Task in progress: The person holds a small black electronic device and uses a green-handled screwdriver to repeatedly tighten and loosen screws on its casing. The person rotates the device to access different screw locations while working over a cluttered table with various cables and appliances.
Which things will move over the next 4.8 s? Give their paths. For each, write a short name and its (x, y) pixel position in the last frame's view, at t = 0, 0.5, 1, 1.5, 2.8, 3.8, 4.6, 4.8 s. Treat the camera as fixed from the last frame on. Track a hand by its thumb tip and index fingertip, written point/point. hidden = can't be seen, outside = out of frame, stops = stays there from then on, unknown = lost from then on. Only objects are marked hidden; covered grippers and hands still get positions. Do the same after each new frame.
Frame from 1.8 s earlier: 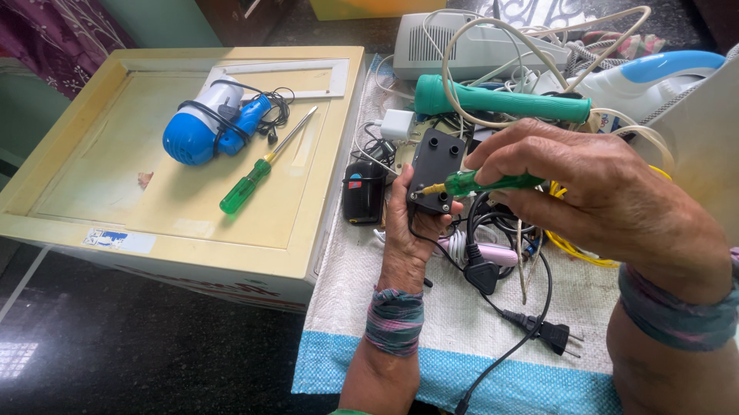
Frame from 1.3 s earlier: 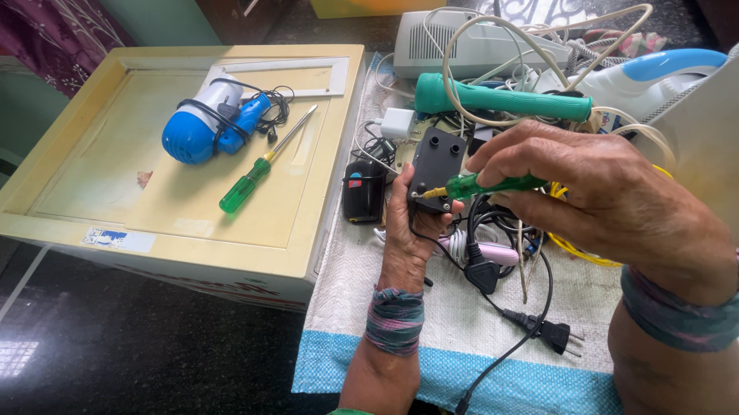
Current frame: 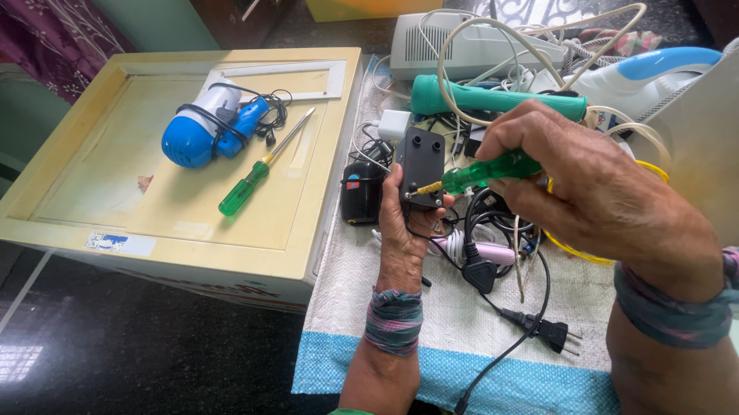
right hand: (493, 189)/(498, 154) (470, 154)/(498, 138) (492, 187)/(498, 156) (470, 182)/(485, 154) (480, 181)/(499, 141) (487, 170)/(510, 146) (483, 152)/(504, 141) (464, 165)/(484, 144)

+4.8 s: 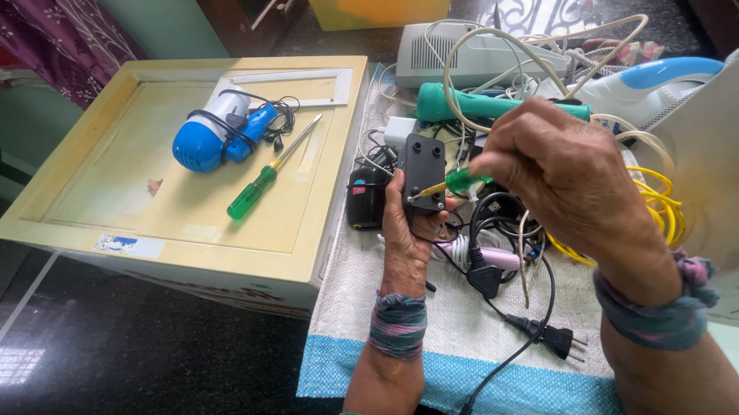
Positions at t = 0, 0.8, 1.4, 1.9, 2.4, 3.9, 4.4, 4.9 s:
small black electronic device: (425, 173) (425, 172) (421, 172) (417, 172) (419, 172) (404, 171) (394, 171) (395, 170)
green-handled screwdriver: (469, 178) (466, 176) (513, 181) (497, 184) (496, 186) (481, 188) (475, 187) (486, 186)
left hand: (396, 171)/(427, 169) (396, 171)/(429, 170) (389, 171)/(429, 168) (385, 174)/(424, 165) (386, 174)/(426, 164) (371, 176)/(407, 164) (364, 180)/(395, 163) (364, 178)/(396, 162)
right hand: (468, 170)/(487, 150) (470, 164)/(493, 147) (538, 176)/(539, 142) (534, 192)/(533, 167) (533, 199)/(528, 174) (492, 183)/(517, 167) (493, 199)/(487, 167) (498, 187)/(517, 166)

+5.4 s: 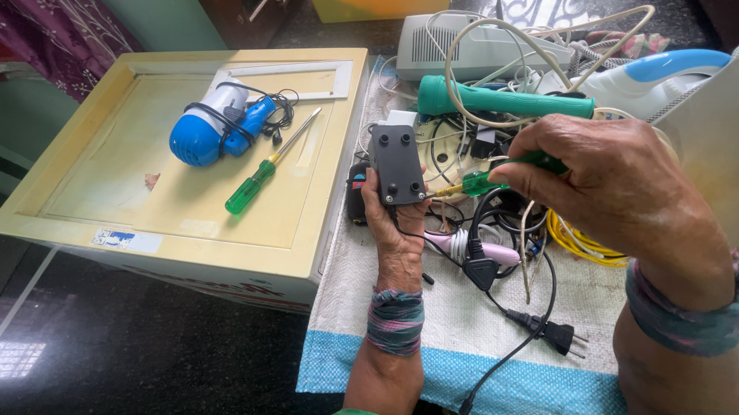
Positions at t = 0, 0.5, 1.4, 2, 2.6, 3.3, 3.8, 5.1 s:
right hand: (501, 183)/(519, 161) (498, 184)/(517, 160) (495, 183)/(507, 151) (496, 189)/(507, 154) (498, 190)/(510, 157) (503, 189)/(520, 162) (508, 182)/(509, 150) (498, 177)/(515, 146)

